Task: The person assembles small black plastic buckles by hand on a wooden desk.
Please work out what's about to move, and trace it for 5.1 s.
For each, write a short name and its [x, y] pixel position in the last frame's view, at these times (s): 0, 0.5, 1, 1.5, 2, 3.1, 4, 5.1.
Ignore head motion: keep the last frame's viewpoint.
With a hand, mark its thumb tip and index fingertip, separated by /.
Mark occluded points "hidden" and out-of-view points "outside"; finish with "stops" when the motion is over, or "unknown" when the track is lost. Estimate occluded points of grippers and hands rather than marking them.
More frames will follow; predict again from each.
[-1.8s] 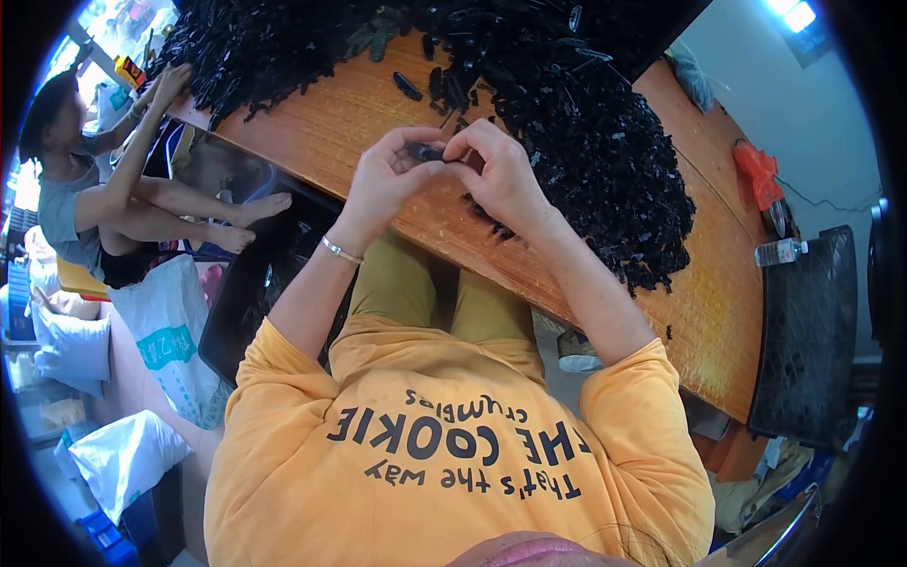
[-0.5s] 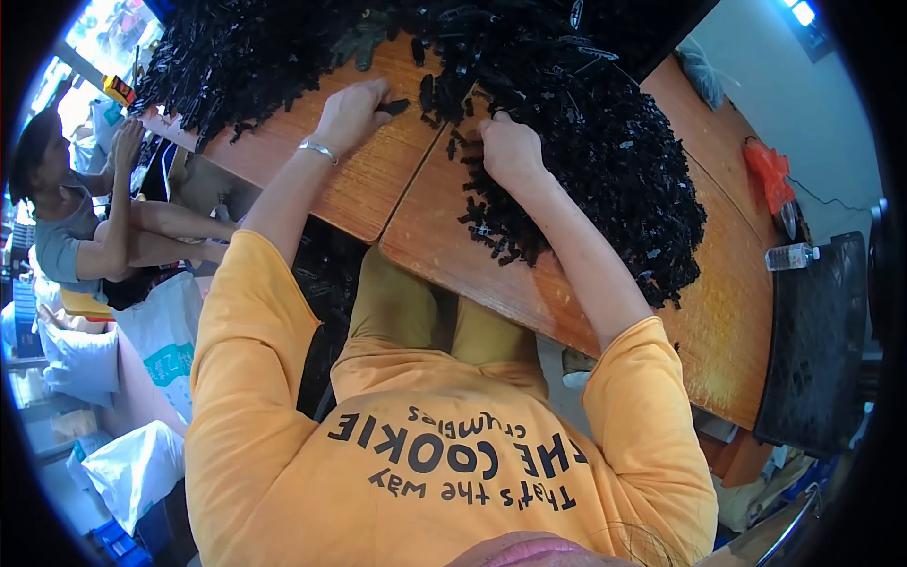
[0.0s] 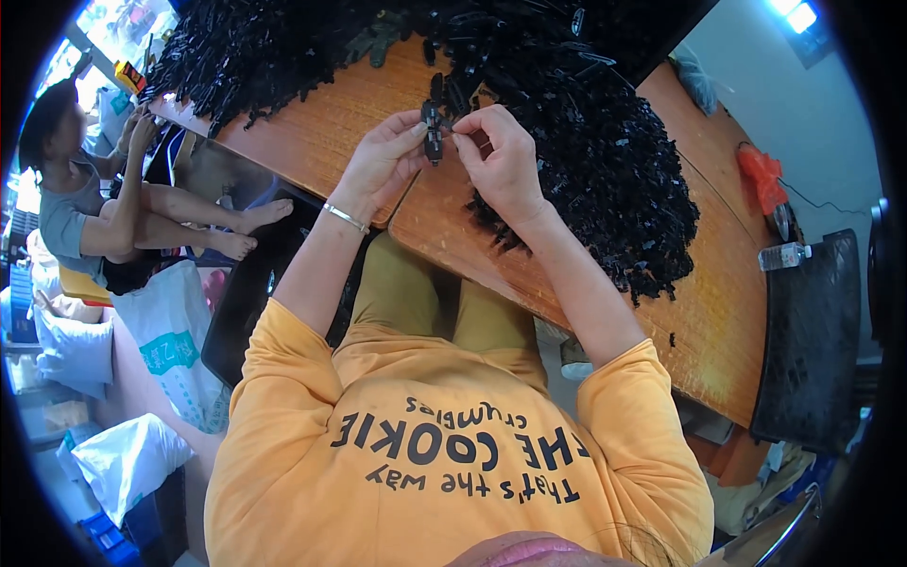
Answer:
black plastic buckle: [432, 132] [433, 134] [422, 160] [416, 186] hidden hidden hidden hidden
black plastic buckle: hidden hidden hidden hidden hidden [425, 124] [429, 146] [344, 252]
left hand: [419, 125]/[429, 118] [418, 124]/[435, 117] [424, 137]/[436, 143] [417, 194]/[423, 173] [372, 163]/[375, 151] [411, 125]/[415, 111] [418, 125]/[438, 126] [332, 268]/[339, 247]
right hand: [461, 138]/[463, 130] [457, 142]/[458, 138] [456, 162]/[449, 158] [430, 201]/[437, 188] [479, 138]/[474, 130] [451, 138]/[461, 131] [450, 159]/[451, 154] [377, 278]/[377, 233]

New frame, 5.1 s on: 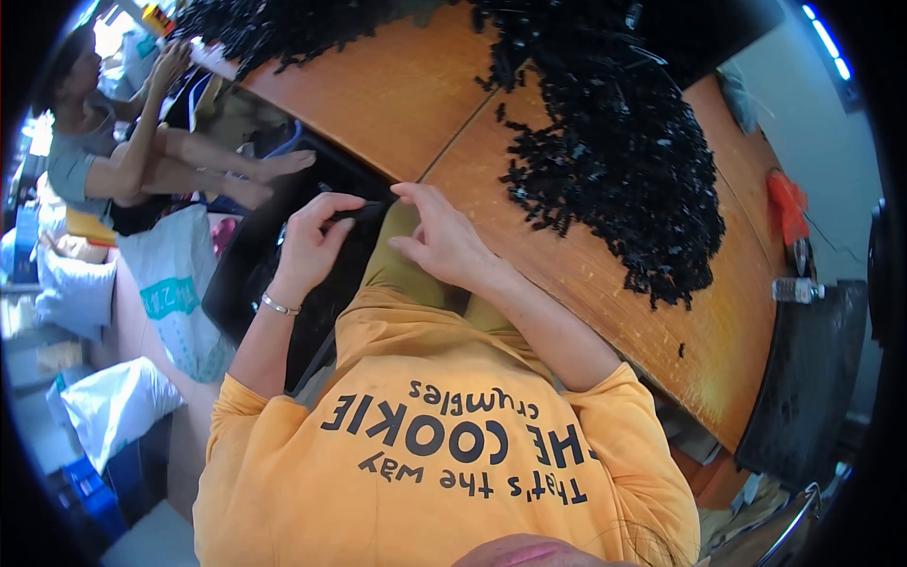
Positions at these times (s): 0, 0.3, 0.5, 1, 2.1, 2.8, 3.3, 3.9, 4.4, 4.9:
left hand: [348, 227]/[358, 206] [338, 321]/[342, 316] [335, 344]/[344, 348] [289, 421]/[305, 424] [352, 401]/[347, 389] [370, 386]/[340, 351] [350, 424]/[343, 370] [339, 431]/[333, 387] [326, 417]/[313, 404] [322, 415]/[322, 404]
right hand: [396, 241]/[400, 195] [397, 305]/[393, 282] [398, 322]/[396, 301] [325, 413]/[323, 412] [373, 360]/[360, 355] [360, 369]/[351, 356] [352, 346]/[367, 335] [357, 353]/[372, 344] [359, 357]/[372, 349] [356, 362]/[367, 355]

